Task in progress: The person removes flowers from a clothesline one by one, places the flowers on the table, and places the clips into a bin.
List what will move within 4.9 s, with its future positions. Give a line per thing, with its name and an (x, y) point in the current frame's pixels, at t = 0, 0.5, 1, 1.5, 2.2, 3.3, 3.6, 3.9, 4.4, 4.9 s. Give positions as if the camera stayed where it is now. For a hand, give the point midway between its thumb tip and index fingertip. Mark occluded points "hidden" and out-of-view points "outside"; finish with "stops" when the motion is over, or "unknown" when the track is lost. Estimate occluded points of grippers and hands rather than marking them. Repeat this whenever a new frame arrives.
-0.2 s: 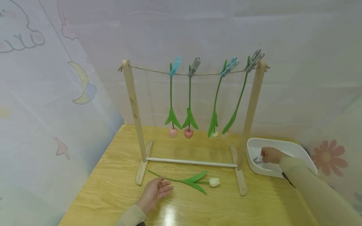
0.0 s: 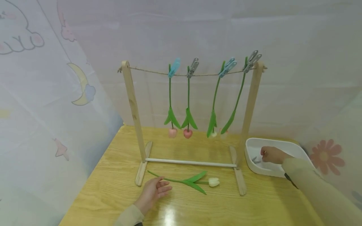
left hand: (166, 179) (164, 176) (161, 172) (158, 166) (155, 155) (158, 146) (158, 144) (158, 142) (158, 138) (158, 134)
right hand: (268, 159) (269, 159) (270, 162) (266, 162) (260, 157) (251, 151) (247, 148) (243, 146) (239, 141) (233, 135)

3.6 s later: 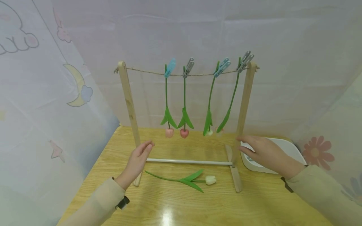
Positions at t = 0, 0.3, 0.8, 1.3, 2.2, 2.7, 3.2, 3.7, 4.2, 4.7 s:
left hand: (155, 143) (155, 141) (155, 138) (155, 133) (157, 127) (157, 121) (157, 113) (159, 108) (160, 106) (163, 103)
right hand: (242, 145) (238, 144) (234, 138) (228, 133) (218, 119) (213, 116) (207, 106) (199, 97) (194, 91) (186, 81)

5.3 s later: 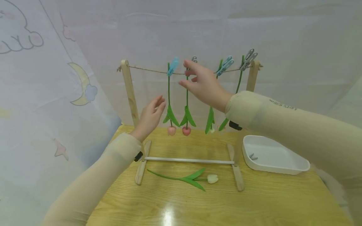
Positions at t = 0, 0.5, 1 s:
left hand: (167, 98) (172, 95) (174, 95)
right hand: (184, 71) (180, 61) (177, 58)

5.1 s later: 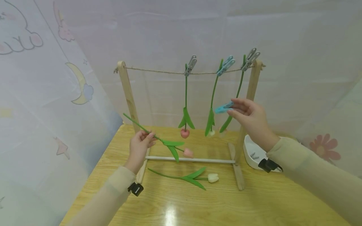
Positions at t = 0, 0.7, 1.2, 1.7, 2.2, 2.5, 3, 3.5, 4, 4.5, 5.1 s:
bright blue clothespin: (224, 108) (230, 113) (233, 117) (237, 121) (240, 124) (241, 127) (242, 131) (246, 133) (249, 135) (251, 139) (255, 142)
light pink tulip: (164, 142) (167, 150) (170, 154) (174, 160) (175, 162) (175, 162) (177, 164) (180, 167) (181, 168) (181, 170) (181, 171)
left hand: (157, 133) (160, 144) (162, 150) (166, 155) (167, 159) (167, 159) (169, 162) (171, 164) (172, 165) (172, 167) (172, 171)
right hand: (234, 106) (240, 110) (244, 115) (247, 121) (248, 125) (248, 128) (250, 132) (254, 134) (257, 136) (260, 139) (264, 142)

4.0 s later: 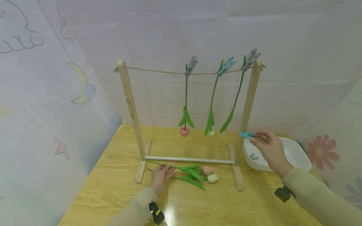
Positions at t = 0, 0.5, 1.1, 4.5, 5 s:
bright blue clothespin: (248, 136) (251, 139) (255, 142) hidden (264, 161)
left hand: (172, 165) (172, 167) (171, 171) (168, 174) (167, 173)
right hand: (257, 136) (260, 139) (263, 142) unknown

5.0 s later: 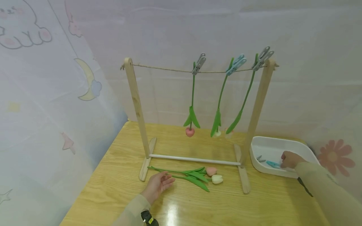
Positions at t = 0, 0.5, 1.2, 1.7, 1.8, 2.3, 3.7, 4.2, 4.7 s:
left hand: (171, 173) (170, 173) (169, 172) (167, 171) (167, 170) (167, 165) (171, 146) (173, 140) (174, 134)

